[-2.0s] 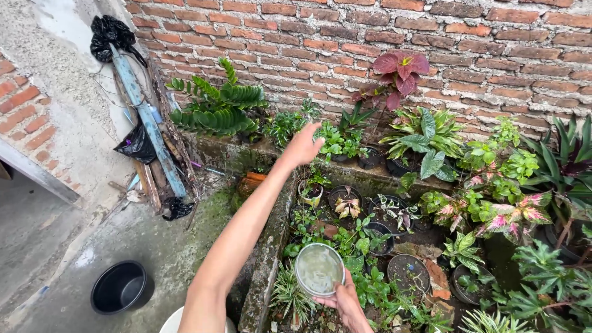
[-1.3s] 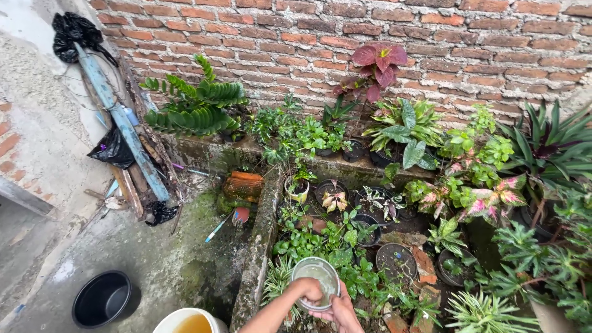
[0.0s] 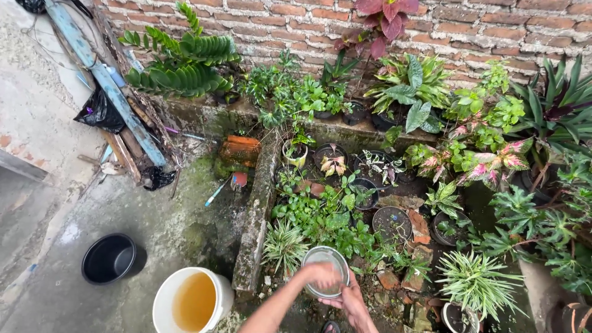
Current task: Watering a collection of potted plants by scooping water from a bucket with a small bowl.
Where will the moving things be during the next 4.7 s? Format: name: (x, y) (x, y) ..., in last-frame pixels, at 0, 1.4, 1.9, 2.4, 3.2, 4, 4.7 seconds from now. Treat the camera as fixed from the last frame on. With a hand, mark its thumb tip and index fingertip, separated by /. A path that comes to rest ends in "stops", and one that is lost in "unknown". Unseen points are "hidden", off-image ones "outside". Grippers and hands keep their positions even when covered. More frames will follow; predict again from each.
left hand: (339, 280)/(332, 283) (318, 166)/(319, 162) (337, 284)/(335, 288) (323, 207)/(323, 210) (339, 281)/(337, 286) (335, 282)/(333, 288) (306, 185)/(307, 181)

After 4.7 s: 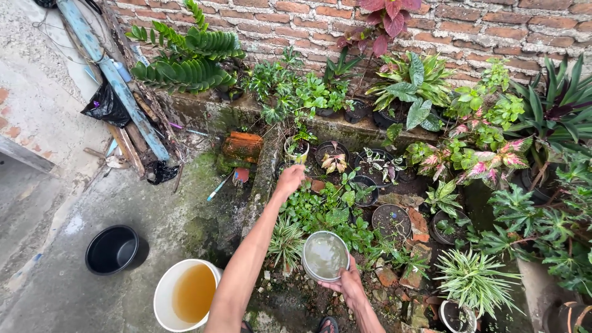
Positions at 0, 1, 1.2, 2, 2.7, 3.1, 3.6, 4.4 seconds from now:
small round plastic bowl: (326, 256) (326, 263) (327, 264) (339, 273) (333, 285) (328, 281) (344, 281) (346, 297)
left hand: (306, 175)/(308, 171) (313, 188)/(315, 183) (329, 235)/(332, 241) (300, 223)/(304, 214) (342, 288)/(340, 296) (341, 274)/(339, 284) (323, 251)/(322, 248) (315, 241)/(316, 236)
right hand: (339, 272)/(342, 251) (339, 279)/(345, 258) (340, 279)/(344, 260) (351, 291)/(357, 269) (347, 304)/(352, 282) (344, 296)/(347, 278) (355, 301)/(362, 279) (360, 318)/(364, 296)

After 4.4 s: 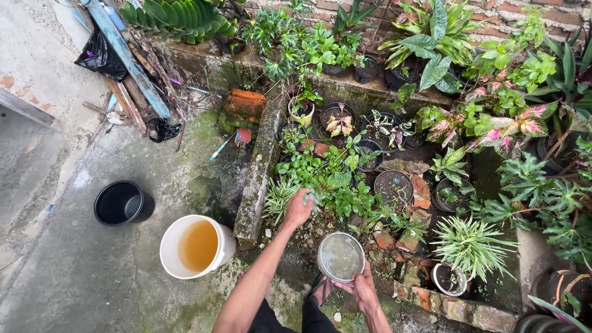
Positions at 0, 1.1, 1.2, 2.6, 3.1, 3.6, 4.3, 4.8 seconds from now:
small round plastic bowl: (341, 257) (340, 253) (341, 252) (335, 258) (336, 257) (339, 254) (339, 246) (334, 247)
left hand: (313, 203)/(314, 197) (298, 191)/(297, 201) (298, 190)/(293, 186) (342, 258)/(341, 263) (335, 207)/(336, 210) (343, 241)/(347, 242) (316, 147)/(316, 138) (340, 253)/(341, 248)
right hand: (353, 277)/(359, 257) (352, 270)/(359, 252) (352, 271)/(359, 252) (347, 274)/(354, 254) (349, 271)/(356, 253) (351, 270)/(357, 250) (350, 265)/(358, 244) (347, 260)/(352, 243)

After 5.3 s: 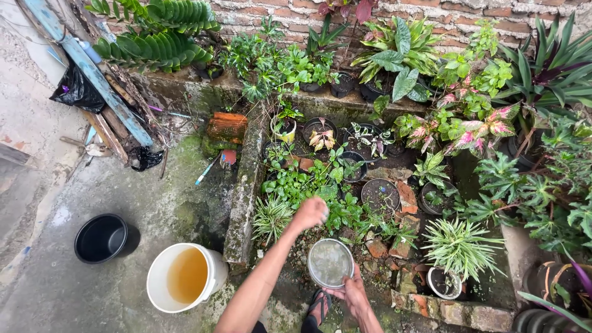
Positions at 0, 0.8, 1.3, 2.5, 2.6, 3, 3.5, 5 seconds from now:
small round plastic bowl: (330, 264) (337, 273) (350, 266) (349, 270) (347, 270) (346, 272) (350, 268) (347, 272)
left hand: (322, 212)/(325, 215) (338, 285)/(339, 286) (352, 220)/(361, 218) (360, 262)/(363, 266) (353, 279)/(349, 282) (350, 274)/(354, 274) (358, 260)/(362, 264) (349, 291)/(345, 293)
right hand: (342, 277)/(347, 259) (349, 290)/(358, 272) (360, 283)/(368, 265) (360, 284)/(369, 267) (358, 286)/(367, 267) (357, 290)/(363, 271) (361, 286)/(372, 267) (358, 291)/(368, 272)

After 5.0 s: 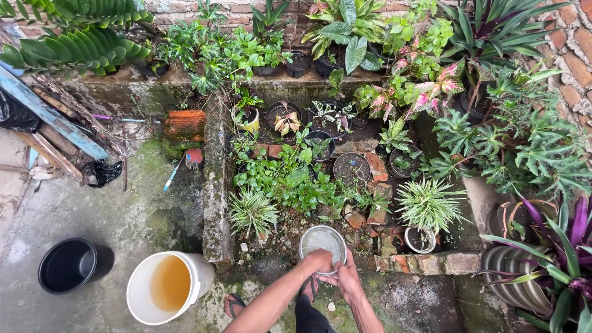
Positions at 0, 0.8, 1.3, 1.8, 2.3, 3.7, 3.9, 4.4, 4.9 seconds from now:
small round plastic bowl: (323, 251) (326, 249) (321, 251) (324, 234) (320, 237) (330, 222) (330, 220) (328, 223) (336, 214)
left hand: (328, 268)/(325, 271) (329, 258)/(326, 260) (330, 224)/(328, 229) (323, 190)/(330, 192) (328, 243)/(328, 245) (318, 134)/(313, 130) (314, 139)/(316, 137) (327, 226)/(331, 232) (305, 99)/(304, 97)
right hand: (335, 267)/(343, 246) (337, 265)/(344, 245) (336, 263)/(340, 244) (337, 249)/(342, 230) (333, 247)/(337, 231) (342, 237)/(347, 220) (343, 234)/(347, 217) (338, 234)/(348, 218) (350, 228)/(352, 211)

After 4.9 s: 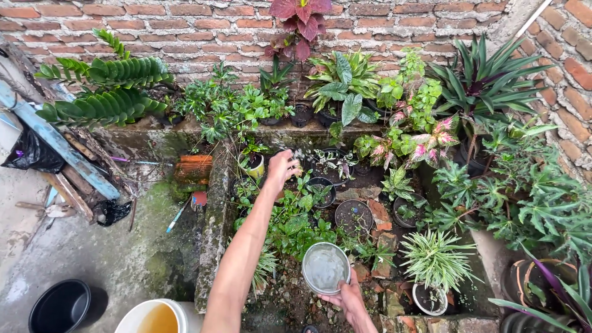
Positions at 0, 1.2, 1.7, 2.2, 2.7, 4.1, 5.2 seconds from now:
small round plastic bowl: (327, 269) (319, 269) (320, 277) (331, 270) (326, 283) (324, 276) (321, 275)
left hand: (291, 156)/(292, 153) (295, 165)/(300, 163) (323, 290)/(321, 294) (317, 181)/(319, 178) (331, 290)/(331, 295) (326, 262)/(327, 266) (323, 260)/(324, 265)
right hand: (340, 285)/(343, 266) (332, 284)/(339, 264) (334, 291)/(340, 272) (343, 288)/(349, 267) (340, 297)/(346, 278) (338, 290)/(342, 271) (334, 287)/(338, 272)

